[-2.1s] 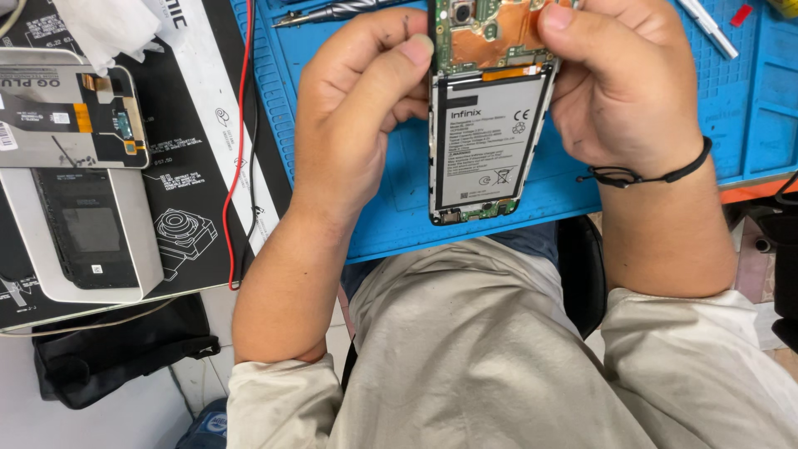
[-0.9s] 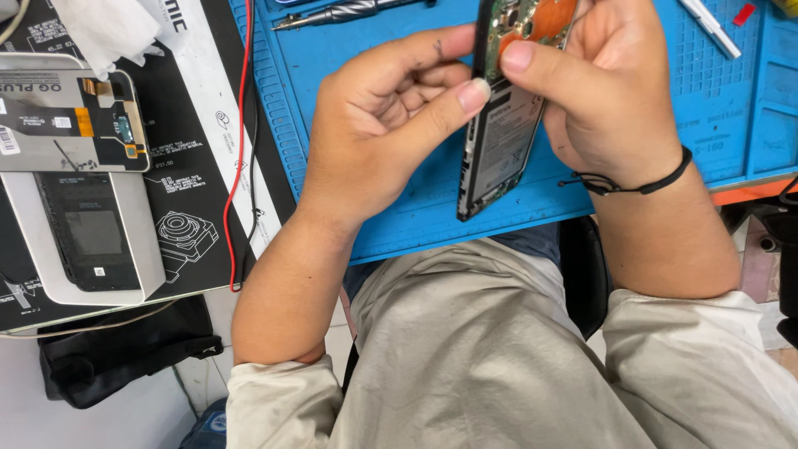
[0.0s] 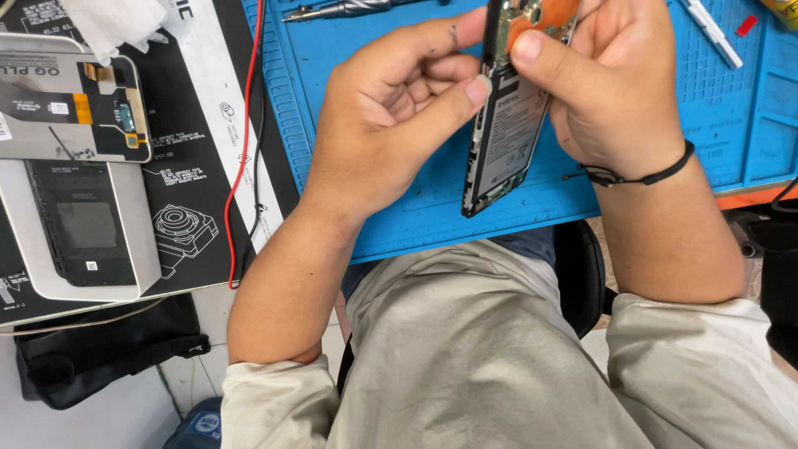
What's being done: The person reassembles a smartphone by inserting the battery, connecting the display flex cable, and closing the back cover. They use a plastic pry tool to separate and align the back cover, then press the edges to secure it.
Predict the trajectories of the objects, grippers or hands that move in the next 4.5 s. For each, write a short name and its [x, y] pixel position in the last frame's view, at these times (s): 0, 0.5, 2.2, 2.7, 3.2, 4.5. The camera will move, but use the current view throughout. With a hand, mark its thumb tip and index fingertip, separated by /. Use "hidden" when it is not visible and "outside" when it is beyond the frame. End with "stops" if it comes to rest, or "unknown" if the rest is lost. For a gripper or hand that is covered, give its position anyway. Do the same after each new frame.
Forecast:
opened Infinix smartphone: [517, 94] [497, 90] [487, 111] [459, 95] [501, 92] [466, 164]
left hand: [479, 90]/[479, 18] [474, 60]/[467, 24] [460, 67]/[455, 73] [391, 53]/[395, 68] [391, 59]/[381, 105] [462, 408]/[478, 392]
right hand: [518, 41]/outside [533, 48]/[540, 14] unknown

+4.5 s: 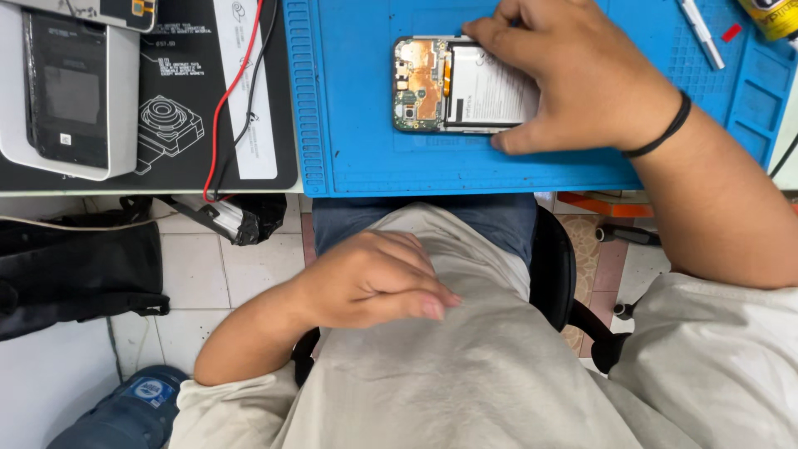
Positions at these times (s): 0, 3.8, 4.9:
opened Infinix smartphone: [480, 85] [482, 46] [464, 58]
left hand: [442, 309]/[461, 293] [326, 112]/[336, 75] [470, 91]/outside
right hand: [503, 139]/[468, 27] [519, 98]/outside [504, 66]/[488, 33]

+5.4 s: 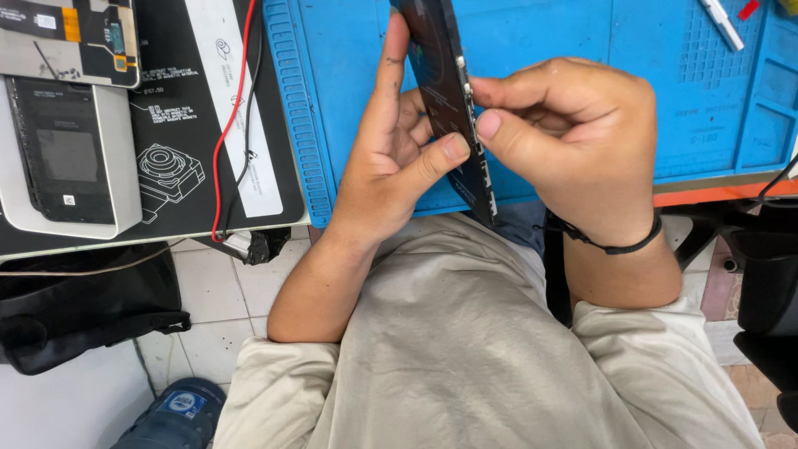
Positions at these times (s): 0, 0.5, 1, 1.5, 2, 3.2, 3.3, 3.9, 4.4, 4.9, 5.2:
opened Infinix smartphone: [449, 100] [449, 99] [448, 98] [446, 93] [446, 94] [421, 66] [420, 68] [447, 102] [458, 100] stops
left hand: [463, 146]/[392, 35] [466, 152]/[396, 39] [464, 153]/[400, 39] [465, 149]/[396, 30] [465, 149]/[396, 28] [463, 170]/[413, 40] [461, 170]/[411, 39] [460, 168]/[388, 47] [464, 166]/[401, 49] [463, 164]/[407, 48] [464, 166]/[407, 45]
right hand: [481, 116]/[485, 94] [480, 123]/[489, 104] [483, 123]/[491, 115] [483, 118]/[490, 109] [485, 119]/[492, 110] [483, 142]/[488, 112] [484, 145]/[489, 117] [476, 143]/[480, 112] [486, 142]/[492, 69] [480, 138]/[488, 66] [478, 142]/[487, 75]

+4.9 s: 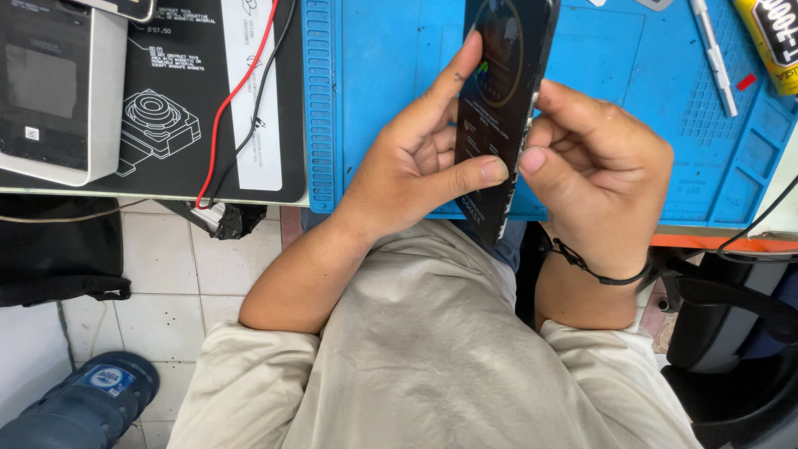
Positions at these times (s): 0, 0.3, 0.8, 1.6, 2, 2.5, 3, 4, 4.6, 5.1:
opened Infinix smartphone: [499, 112] [501, 114] [501, 114] [499, 113] [501, 114] [498, 113] [498, 114] [498, 113] [510, 81] [512, 84]
left hand: [498, 174]/[469, 50] [499, 176]/[469, 48] [497, 174]/[468, 49] [497, 175]/[468, 51] [499, 174]/[469, 51] [496, 174]/[467, 46] [499, 173]/[467, 48] [497, 172]/[466, 47] [486, 139]/[426, 20] [478, 135]/[450, 46]
right hand: [520, 152]/[543, 86] [521, 155]/[541, 94] [522, 154]/[543, 93] [521, 153]/[546, 89] [524, 151]/[546, 89] [518, 151]/[543, 86] [521, 150]/[543, 88] [522, 150]/[543, 88] [526, 144]/[572, 47] [533, 127]/[555, 63]

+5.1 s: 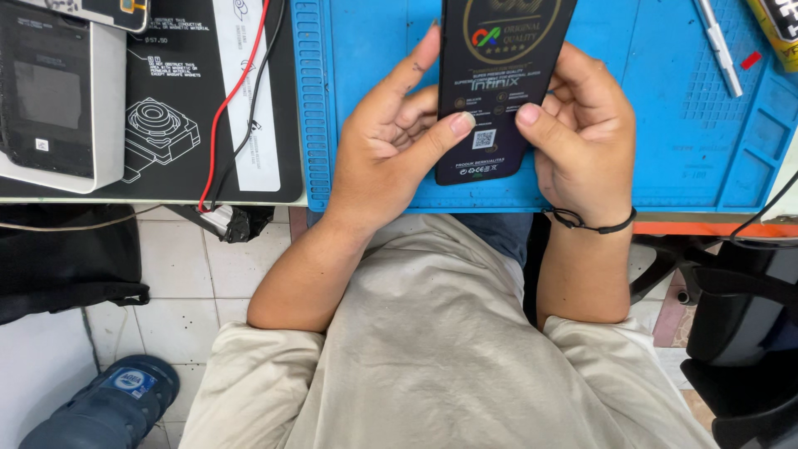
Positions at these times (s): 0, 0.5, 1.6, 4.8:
opened Infinix smartphone: [496, 72] [497, 64] [402, 52] [439, 90]
left hand: [465, 125]/[433, 38] [459, 120]/[431, 24] [406, 85]/[452, 40] [429, 90]/[439, 71]
right hand: [521, 114]/[539, 50] [516, 114]/[531, 41] [454, 151]/[470, 107] unknown

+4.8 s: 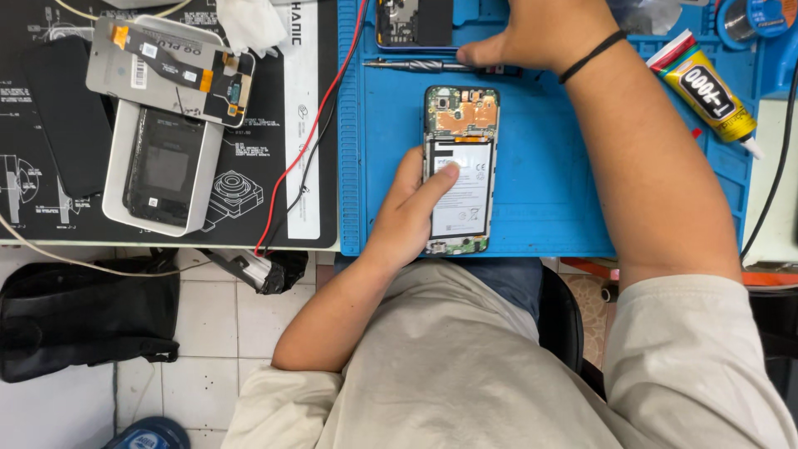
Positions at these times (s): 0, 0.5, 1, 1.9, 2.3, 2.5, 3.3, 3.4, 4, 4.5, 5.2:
opened Infinix smartphone: [460, 170] [478, 170] [479, 179] [483, 158] stops
blue phone housing frame: hidden [533, 74] [521, 136] [437, 175] [462, 176] [462, 179] [451, 174] [452, 173] [452, 167] [452, 160] [452, 156]
left hand: [453, 170]/[460, 157] [468, 172]/[456, 143] [473, 178]/[451, 149] [438, 217]/[433, 163] [459, 223]/[453, 164] [463, 219]/[450, 158] [454, 191]/[425, 146] [455, 191]/[426, 146] [452, 182]/[430, 140] [451, 167]/[430, 134] [443, 152]/[436, 132]

